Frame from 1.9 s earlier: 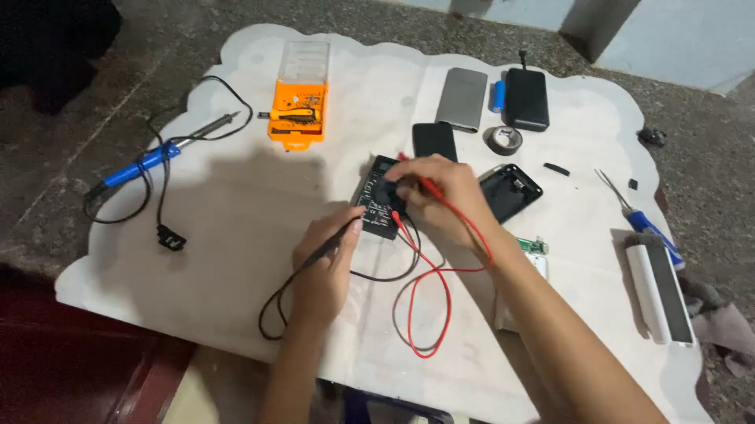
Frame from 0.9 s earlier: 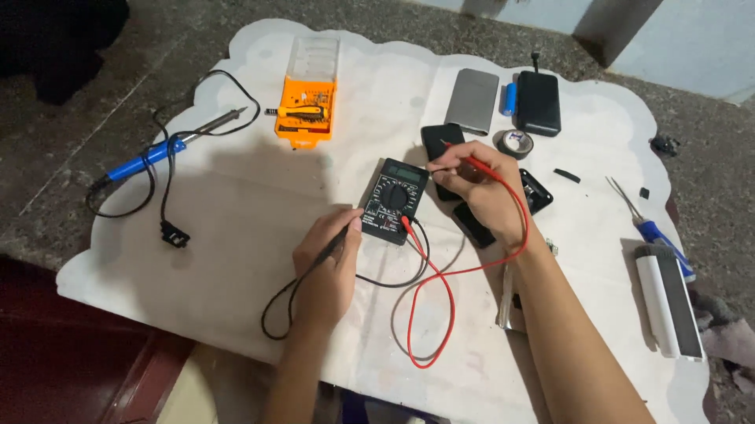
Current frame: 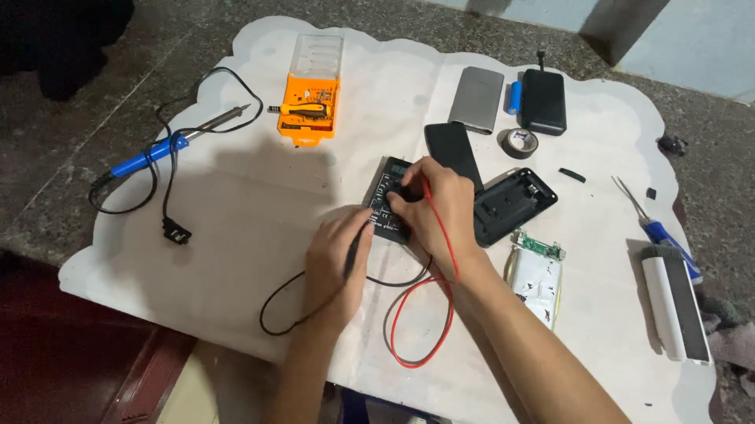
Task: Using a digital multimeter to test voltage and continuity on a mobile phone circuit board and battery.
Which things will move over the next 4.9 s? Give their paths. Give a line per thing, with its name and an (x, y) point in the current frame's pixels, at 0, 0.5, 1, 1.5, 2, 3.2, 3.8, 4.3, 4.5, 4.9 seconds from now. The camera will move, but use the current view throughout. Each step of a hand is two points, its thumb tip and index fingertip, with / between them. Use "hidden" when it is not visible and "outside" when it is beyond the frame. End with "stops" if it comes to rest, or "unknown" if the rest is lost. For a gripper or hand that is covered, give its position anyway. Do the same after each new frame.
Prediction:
red multimeter probe with lead: (425, 186) (437, 191) (434, 189) (434, 181) (497, 157) (484, 153) (476, 152) (472, 335) outside outside
black multimeter probe with lead: (354, 245) (355, 246) (354, 243) (355, 243) (350, 238) (338, 238) (337, 237) (319, 234) (321, 235) (328, 249)
left hand: (372, 223)/(372, 208) (377, 222)/(371, 205) (379, 219)/(371, 206) (379, 220)/(373, 205) (374, 212)/(366, 203) (366, 206)/(364, 196) (368, 206)/(366, 199) (352, 210)/(362, 211) (356, 210)/(366, 211) (358, 221)/(373, 212)
right hand: (389, 202)/(407, 187) (397, 206)/(410, 189) (402, 206)/(408, 194) (400, 208)/(401, 190) (464, 147)/(457, 151) (512, 123)/(462, 136) (493, 126)/(456, 141) (432, 292)/(416, 308) (497, 356)/(452, 365) outside

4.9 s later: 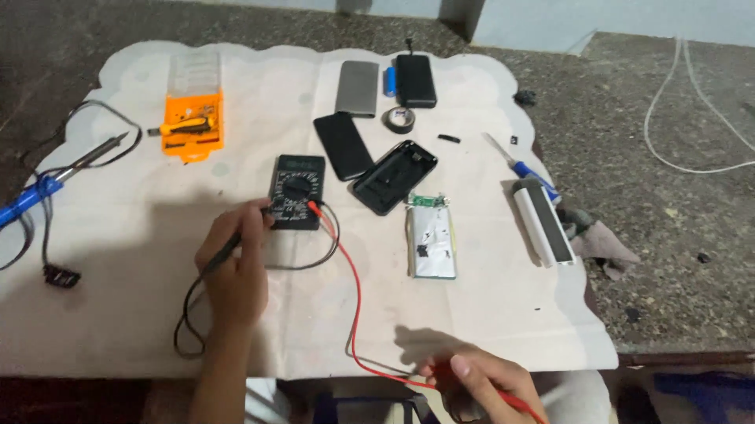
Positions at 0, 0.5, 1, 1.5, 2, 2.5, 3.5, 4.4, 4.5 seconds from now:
red multimeter probe with lead: (507, 398) (494, 191) (485, 172) (476, 178) stops
black multimeter probe with lead: (228, 247) (376, 187) (386, 186) (396, 196) (399, 195) (399, 195) (392, 192) stops
left hand: (250, 214)/(267, 204) (411, 175)/(409, 171) (418, 172)/(411, 194) (427, 192)/(423, 191) (429, 192)/(426, 191) (430, 193)/(429, 191) (420, 183)/(416, 190) (420, 184)/(415, 202) (423, 183)/(417, 200)
right hand: (452, 357)/(422, 376) (485, 185)/(471, 172) (466, 147)/(450, 182) (448, 158)/(443, 191) (449, 159)/(444, 192) (449, 157)/(446, 194) (448, 159)/(442, 190) stops

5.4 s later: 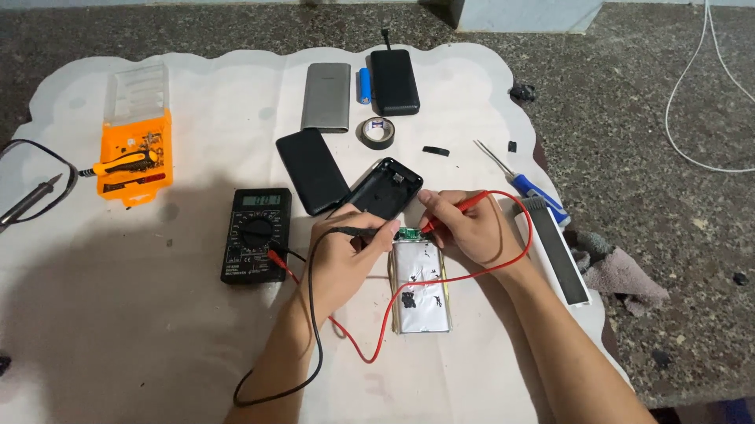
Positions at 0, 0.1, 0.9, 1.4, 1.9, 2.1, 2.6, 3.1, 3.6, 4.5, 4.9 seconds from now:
black multimeter probe with lead: (360, 232) (360, 231) (361, 232) (362, 235) (365, 235) (371, 239) (374, 239) (370, 239) (370, 233) stops
left hand: (396, 223)/(390, 243) (396, 224)/(388, 243) (395, 222)/(393, 234) (396, 226)/(394, 233) (395, 229)/(391, 232) (406, 232)/(401, 232) (407, 231)/(406, 232) (401, 234)/(399, 232) (405, 228)/(404, 224) stops
right hand: (420, 194)/(417, 225) (420, 195)/(417, 226) (414, 198)/(418, 230) (413, 199)/(414, 231) (431, 186)/(428, 220) (431, 187)/(426, 221) (428, 194)/(427, 229) (420, 199)/(422, 229) (437, 183)/(440, 228) (434, 191)/(431, 224) (431, 192)/(430, 223)

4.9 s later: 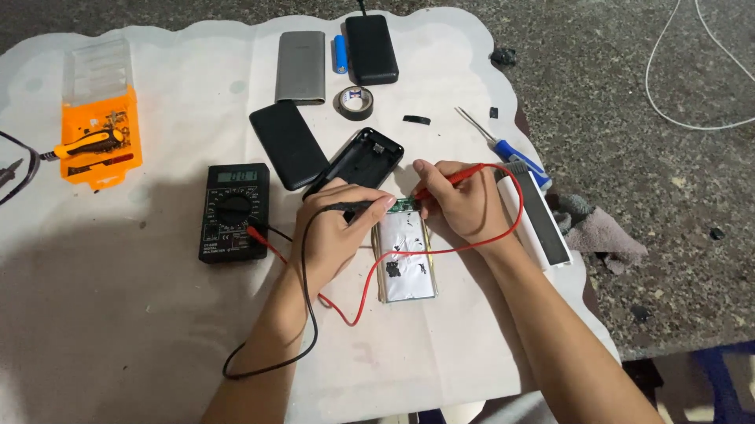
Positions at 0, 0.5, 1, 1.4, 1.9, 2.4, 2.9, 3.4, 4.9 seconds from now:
red multimeter probe with lead: (449, 181) (441, 183) (451, 177) (489, 163) (460, 170) (452, 180) (463, 175) stops
right hand: (412, 163)/(412, 196) (403, 167)/(408, 204) (422, 153)/(416, 190) (471, 137)/(449, 169) (436, 147)/(426, 188) (427, 157)/(420, 197) (439, 149)/(427, 190) stops

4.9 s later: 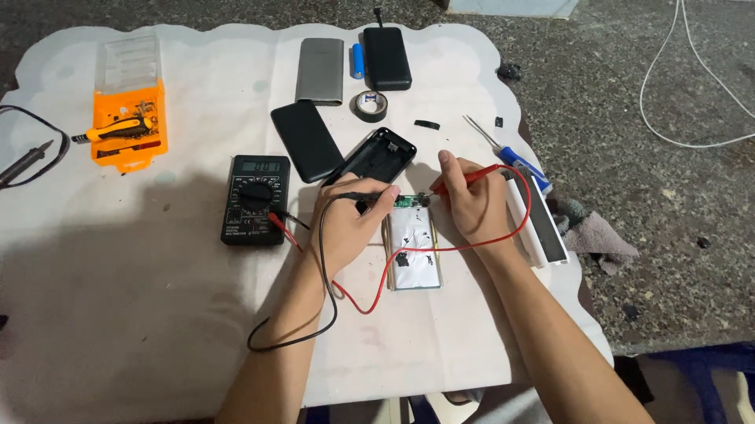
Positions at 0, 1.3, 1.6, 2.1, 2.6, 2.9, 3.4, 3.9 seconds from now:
black multimeter probe with lead: (366, 196) (348, 194) (348, 192) (348, 191) (352, 193) (353, 193) (360, 198) (364, 201)
left hand: (393, 188)/(393, 195) (371, 181)/(374, 196) (371, 181)/(373, 197) (373, 179)/(375, 193) (376, 178)/(377, 193) (379, 180)/(376, 192) (384, 184)/(382, 198) (387, 185)/(381, 198)
right hand: (448, 153)/(436, 188) (428, 158)/(427, 187) stops

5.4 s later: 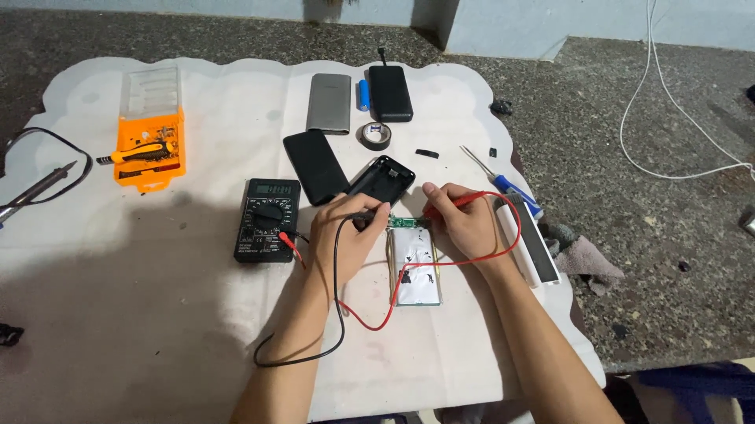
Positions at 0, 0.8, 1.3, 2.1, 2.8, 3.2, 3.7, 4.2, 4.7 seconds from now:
red multimeter probe with lead: (455, 203) (454, 202) (455, 202) (473, 184) (449, 247) (459, 224) (439, 190) (437, 182) (437, 179)
black multimeter probe with lead: (366, 216) (364, 215) (367, 214) (408, 189) (385, 240) (367, 240) (382, 184) stops
left hand: (389, 206)/(382, 214) (388, 204)/(380, 211) (391, 205)/(383, 210) (433, 176)/(429, 198) (398, 215)/(409, 216) (395, 219)/(408, 230) (398, 184)/(384, 210) stops
right hand: (424, 184)/(426, 209) (425, 187)/(429, 212) (428, 181)/(430, 207) (455, 152)/(443, 190) (417, 218)/(406, 239) (428, 211)/(447, 188) (413, 176)/(415, 207) (407, 167)/(415, 205) (407, 162)/(416, 202)

